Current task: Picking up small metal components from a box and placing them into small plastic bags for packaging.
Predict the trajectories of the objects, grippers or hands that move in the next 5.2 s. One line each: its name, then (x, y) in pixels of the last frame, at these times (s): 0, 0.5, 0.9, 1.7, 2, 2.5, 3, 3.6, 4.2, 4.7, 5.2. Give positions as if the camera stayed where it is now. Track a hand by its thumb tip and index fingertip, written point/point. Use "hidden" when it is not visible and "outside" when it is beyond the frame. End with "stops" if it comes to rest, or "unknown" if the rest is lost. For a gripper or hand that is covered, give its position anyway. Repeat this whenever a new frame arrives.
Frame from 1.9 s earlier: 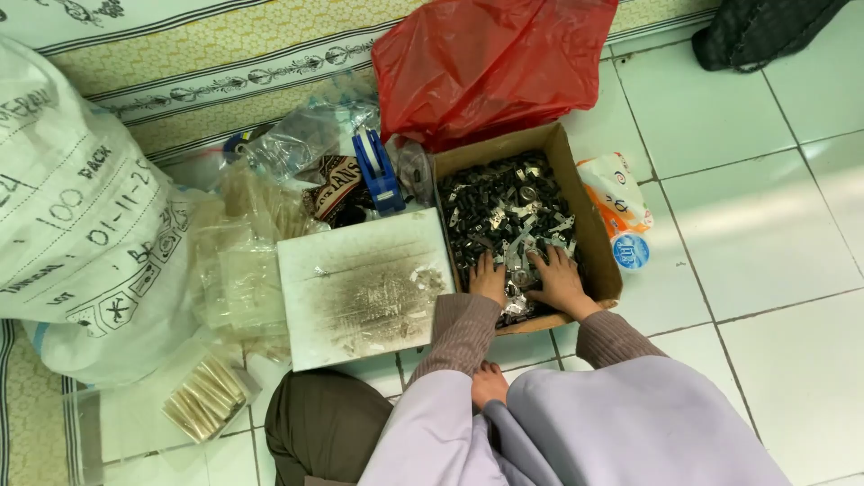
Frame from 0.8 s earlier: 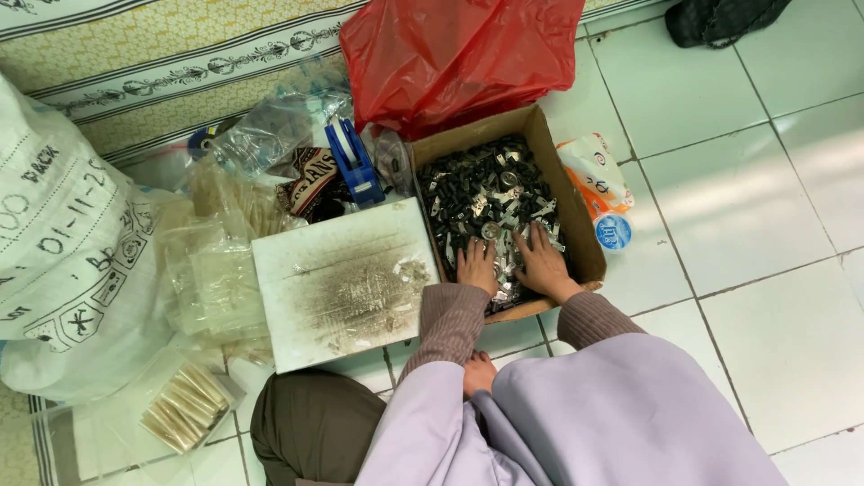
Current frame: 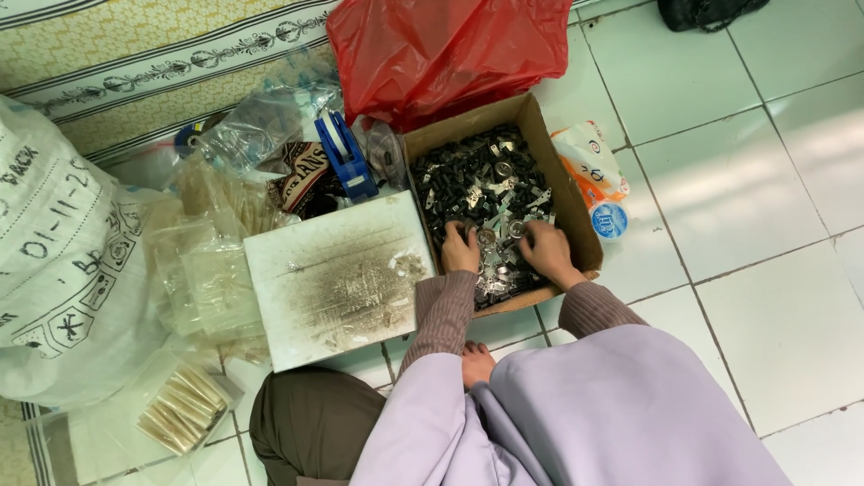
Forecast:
small silver metal clip: hidden hidden hidden hidden (493, 237) (486, 225) (485, 226) (489, 227) (473, 224) (384, 251) (387, 252)
left hand: (475, 230)/(462, 227) (501, 258)/(492, 255) (499, 285)/(496, 245) (492, 257)/(489, 251) (491, 232)/(489, 230) (482, 228)/(477, 218) (490, 232)/(481, 222) (483, 228)/(475, 223) (470, 225)/(464, 221) (381, 261)/(375, 251) (390, 259)/(386, 252)
right hand: (521, 237)/(524, 230) (512, 264)/(508, 227) (514, 269)/(513, 230) (515, 262)/(517, 253) (512, 234)/(511, 234) (498, 229)/(496, 222) (495, 223)/(492, 222) (493, 221)/(494, 228) (478, 221)/(478, 230) (394, 240)/(396, 242) (395, 237)/(396, 236)

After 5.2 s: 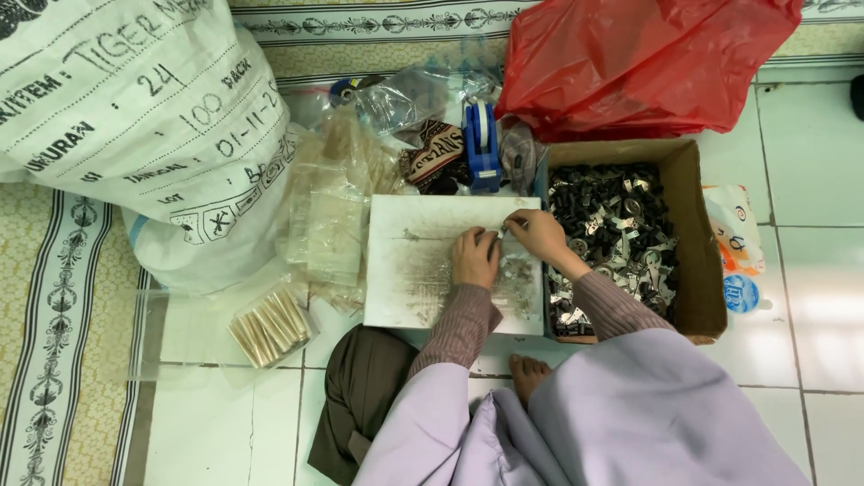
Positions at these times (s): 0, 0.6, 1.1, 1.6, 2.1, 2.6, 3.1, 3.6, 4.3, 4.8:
left hand: (498, 241)/(495, 234) (499, 243)/(494, 233) (496, 239)/(486, 224) (568, 250)/(572, 241) (574, 296)/(579, 274) (559, 287)/(563, 274) (564, 279)/(563, 268) (585, 265)/(586, 261) (594, 272)/(591, 266) (588, 255)/(591, 253)
right hand: (510, 222)/(510, 221) (512, 233)/(499, 220) (534, 215)/(530, 207) (595, 278)/(598, 270) (578, 307)/(591, 267) (583, 296)/(588, 285) (601, 270)/(596, 268) (594, 270)/(587, 268) (598, 273)/(597, 263) (599, 265)/(598, 260)

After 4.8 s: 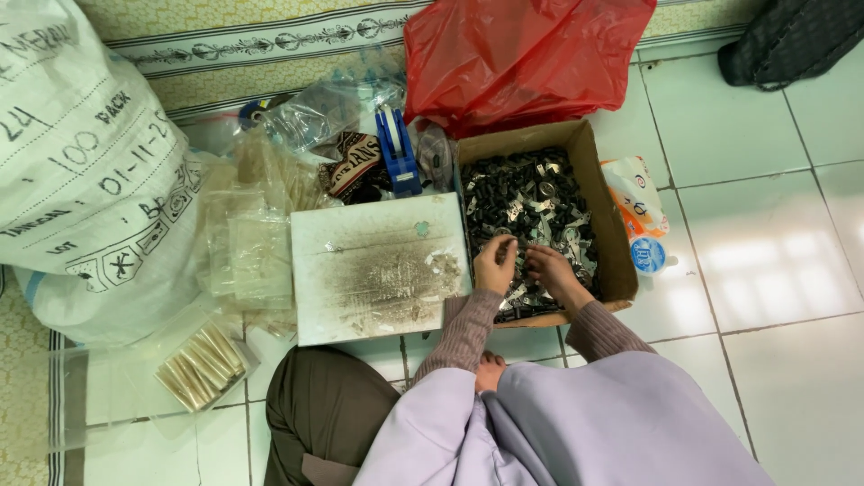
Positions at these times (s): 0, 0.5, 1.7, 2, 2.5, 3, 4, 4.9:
small silver metal clip: (524, 248) (446, 215) (400, 234) (407, 236) (409, 235) (414, 230) stops
left hand: (512, 241)/(515, 239) (397, 236)/(392, 229) (406, 235)/(397, 230) (409, 240)/(404, 233) (410, 241)/(404, 234) (401, 242)/(391, 229) (510, 278)/(512, 274) (516, 263)/(511, 257)
right hand: (525, 249)/(527, 244) (453, 221)/(452, 213) (423, 234)/(420, 230) (420, 241)/(419, 235) (424, 240)/(421, 227) (487, 226)/(492, 215) (539, 288)/(531, 270) (533, 263)/(545, 249)

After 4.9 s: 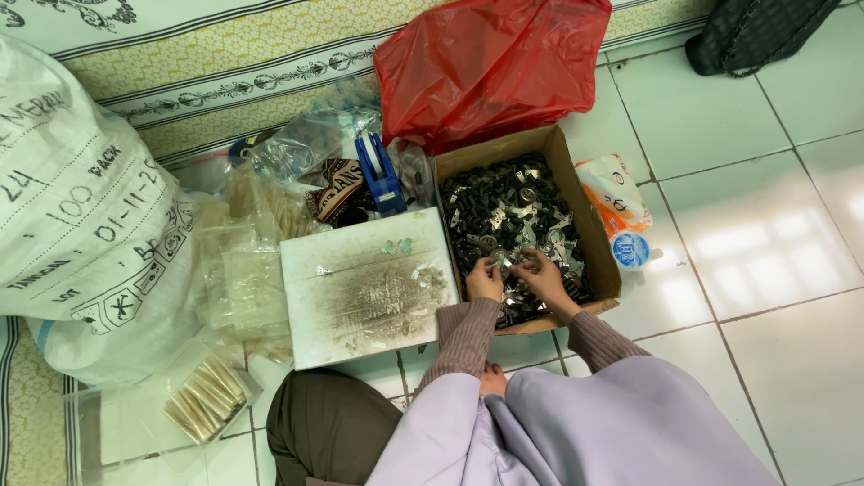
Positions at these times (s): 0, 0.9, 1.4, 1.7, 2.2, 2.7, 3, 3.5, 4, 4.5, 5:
small silver metal clip: (497, 261) (504, 251) (512, 256) (511, 254) (382, 255) (376, 254) (376, 255) (374, 253) stops
left hand: (498, 268)/(493, 263) (505, 256)/(499, 252) (518, 265)/(512, 253) (510, 255)/(509, 248) (377, 260)/(377, 255) (374, 257)/(370, 250) (381, 262)/(371, 252) (377, 259)/(369, 248) (378, 262)/(364, 244) (514, 304)/(510, 291) (493, 291)/(492, 284)
right hand: (511, 267)/(523, 252) (532, 246)/(529, 248) (518, 252)/(515, 255) (512, 247)/(507, 249) (418, 268)/(411, 251) (403, 275)/(395, 252) (402, 276)/(394, 253) (403, 277)/(394, 251) (493, 232)/(503, 220) (513, 295)/(518, 288) (520, 301)/(516, 281)

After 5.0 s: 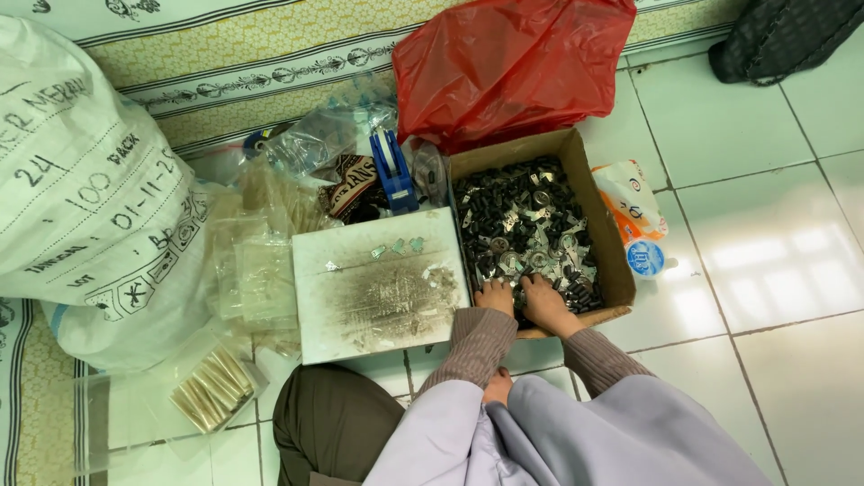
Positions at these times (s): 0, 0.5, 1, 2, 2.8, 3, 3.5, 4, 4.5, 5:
small silver metal clip: hidden hidden hidden (516, 259) (523, 264) (525, 263) (514, 249) (432, 264) (435, 261) (429, 258)
left hand: (502, 294)/(502, 287) (499, 304)/(503, 303) (501, 299)/(503, 293) (517, 262)/(502, 256) (520, 263)/(512, 264) (523, 262)/(514, 257) (516, 255)/(505, 250) (425, 277)/(410, 263) (433, 283)/(423, 267) (431, 282)/(421, 266)
right hand: (530, 305)/(526, 285) (515, 303)/(517, 293) (522, 305)/(520, 288) (535, 256)/(532, 250) (528, 268)/(525, 266) (528, 266)/(526, 263) (517, 250)/(514, 249) (444, 263)/(443, 260) (440, 263)/(443, 247) (446, 253)/(447, 248)

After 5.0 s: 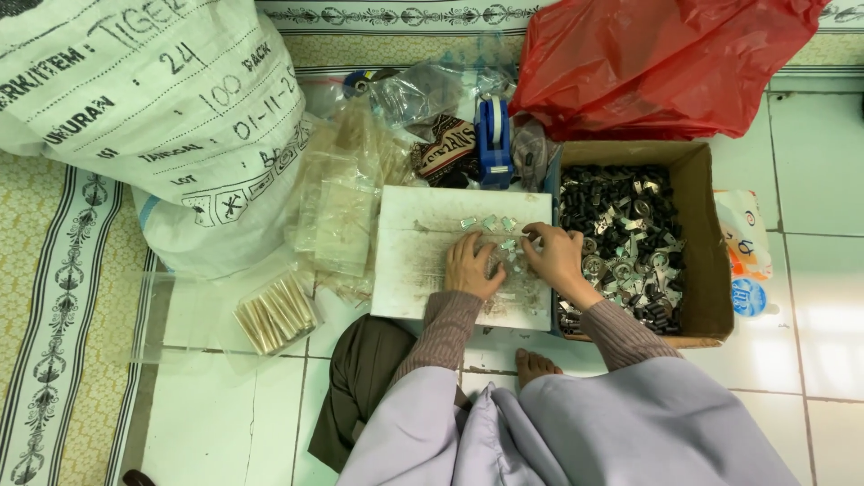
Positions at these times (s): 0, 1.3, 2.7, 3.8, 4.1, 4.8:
small silver metal clip: hidden hidden (593, 268) (601, 264) (605, 263) (585, 251)
left hand: (499, 263)/(492, 244) (568, 309)/(572, 282) (585, 287)/(580, 269) (597, 261)/(593, 258) (600, 266)/(597, 256) (578, 262)/(576, 252)
right hand: (525, 238)/(526, 232) (588, 313)/(592, 285) (630, 261)/(623, 263) (617, 270)/(611, 266) (619, 268)/(611, 261) (595, 246)/(586, 246)

